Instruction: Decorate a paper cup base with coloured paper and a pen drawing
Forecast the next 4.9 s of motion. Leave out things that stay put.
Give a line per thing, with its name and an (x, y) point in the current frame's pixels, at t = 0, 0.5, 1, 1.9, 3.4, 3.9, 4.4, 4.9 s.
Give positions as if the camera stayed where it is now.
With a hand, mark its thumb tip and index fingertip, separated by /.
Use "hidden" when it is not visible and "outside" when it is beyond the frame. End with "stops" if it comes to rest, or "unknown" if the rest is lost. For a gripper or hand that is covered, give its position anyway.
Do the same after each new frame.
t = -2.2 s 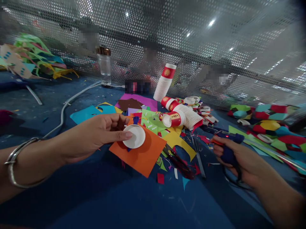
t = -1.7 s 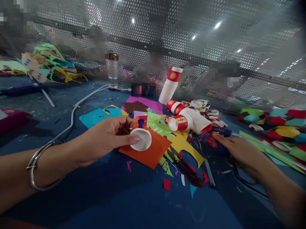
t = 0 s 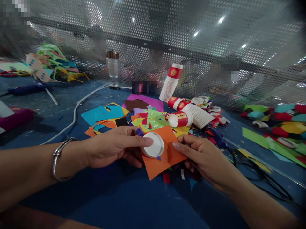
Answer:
white paper cup base attached to orange paper: (157, 149) (138, 130) (142, 146) (150, 177) (154, 152) (143, 167) stops
small dark red scissors: (194, 174) (186, 163) (192, 151) (180, 147) (185, 144) (178, 148) (187, 146) (195, 143)
left hand: (158, 141)/(155, 145) (138, 119)/(140, 117) (146, 130)/(141, 118) (164, 165)/(160, 132) (148, 155)/(146, 143) (150, 148)/(147, 131) (168, 149)/(162, 147) (183, 155)/(181, 154)
right hand: (169, 142)/(174, 152) (177, 151)/(186, 159) (187, 149)/(190, 154) (163, 154)/(170, 157) (181, 136)/(179, 155) (173, 140)/(177, 157) (164, 148)/(165, 156) (188, 134)/(185, 145)

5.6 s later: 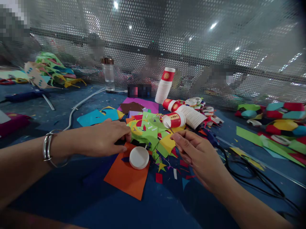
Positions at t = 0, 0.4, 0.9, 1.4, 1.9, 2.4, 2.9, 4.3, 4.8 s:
white paper cup base attached to orange paper: (134, 164) (139, 159) (150, 152) (150, 154) (152, 144) (152, 142) (154, 145) (152, 149) (151, 149)
small dark red scissors: (174, 135) (174, 139) (174, 139) (177, 138) (176, 139) (173, 140) (172, 142) stops
left hand: (127, 149)/(126, 145) (135, 139)/(131, 136) (144, 133)/(137, 130) (151, 155)/(157, 145) (154, 145)/(158, 132) (152, 150)/(157, 136) (156, 153)/(160, 142) (155, 154)/(159, 143) (154, 153)/(157, 142)
right hand: (171, 132)/(170, 140) (170, 134)/(171, 144) (167, 139)/(169, 144) (168, 138)/(169, 148) (177, 133)/(174, 149) (173, 133)/(175, 150) (172, 135)/(176, 154) (171, 137)/(179, 159) (172, 137)/(179, 158)

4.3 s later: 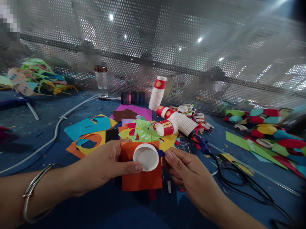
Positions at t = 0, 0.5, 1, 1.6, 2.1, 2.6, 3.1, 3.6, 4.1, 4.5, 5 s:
white paper cup base attached to orange paper: (144, 163) (143, 162) (140, 155) (145, 164) (145, 166) (145, 167) (136, 156) (141, 181) (144, 170) (140, 158) (142, 160)
small dark red scissors: (165, 156) (165, 156) (165, 154) (165, 156) (164, 157) (164, 158) (171, 148) (165, 160) (169, 160) (162, 154) (161, 158)
left hand: (147, 169)/(152, 154) (146, 167)/(149, 154) (143, 159)/(143, 147) (150, 167)/(151, 153) (151, 170)/(153, 155) (153, 171)/(154, 156) (141, 160)/(144, 147) (150, 183)/(143, 177) (142, 178)/(142, 165) (138, 167)/(135, 158) (138, 172)/(138, 162)
right hand: (163, 149)/(172, 171) (164, 149)/(172, 171) (164, 148)/(167, 170) (164, 148)/(173, 170) (163, 148)/(172, 170) (161, 149)/(171, 170) (171, 142)/(170, 159) (151, 171)/(160, 170) (153, 164)/(159, 165) (163, 150)/(163, 166) (159, 153)/(161, 170)

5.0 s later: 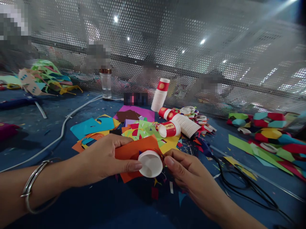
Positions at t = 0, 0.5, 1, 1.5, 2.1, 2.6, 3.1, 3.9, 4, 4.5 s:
left hand: (142, 171)/(141, 161) (142, 172)/(140, 163) (146, 171)/(136, 166) (144, 168)/(136, 160) (145, 161)/(134, 146) (144, 162)/(136, 155) (143, 161)/(141, 156) (147, 170)/(145, 158) (148, 169)/(145, 159) (148, 168)/(144, 163)
right hand: (163, 154)/(163, 170) (163, 157)/(164, 172) (162, 157)/(166, 173) (161, 158)/(166, 175) (163, 156)/(166, 173) (162, 157)/(167, 174) (163, 156)/(169, 174) (163, 155)/(167, 174) (163, 156)/(169, 175) (160, 157)/(163, 174)

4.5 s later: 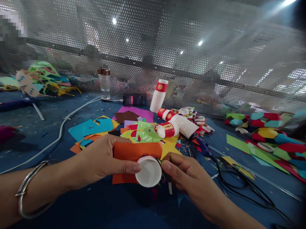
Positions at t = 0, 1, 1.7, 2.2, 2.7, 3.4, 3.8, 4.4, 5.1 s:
white paper cup base attached to orange paper: (144, 167) (144, 166) (142, 164) (142, 163) (141, 162) (141, 162) (142, 163) (144, 165) (146, 157)
left hand: (146, 169)/(143, 164) (146, 167)/(142, 149) (144, 163)/(139, 136) (143, 161)/(138, 134) (144, 160)/(139, 133) (144, 161)/(140, 136) (146, 162)/(138, 136) (141, 171)/(140, 133) (139, 167)/(139, 154)

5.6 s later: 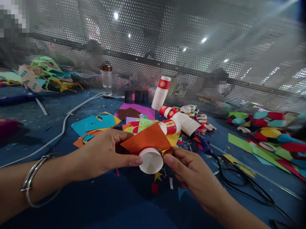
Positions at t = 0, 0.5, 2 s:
left hand: (146, 163)/(143, 153) (145, 168)/(146, 157) (146, 158)/(142, 128)

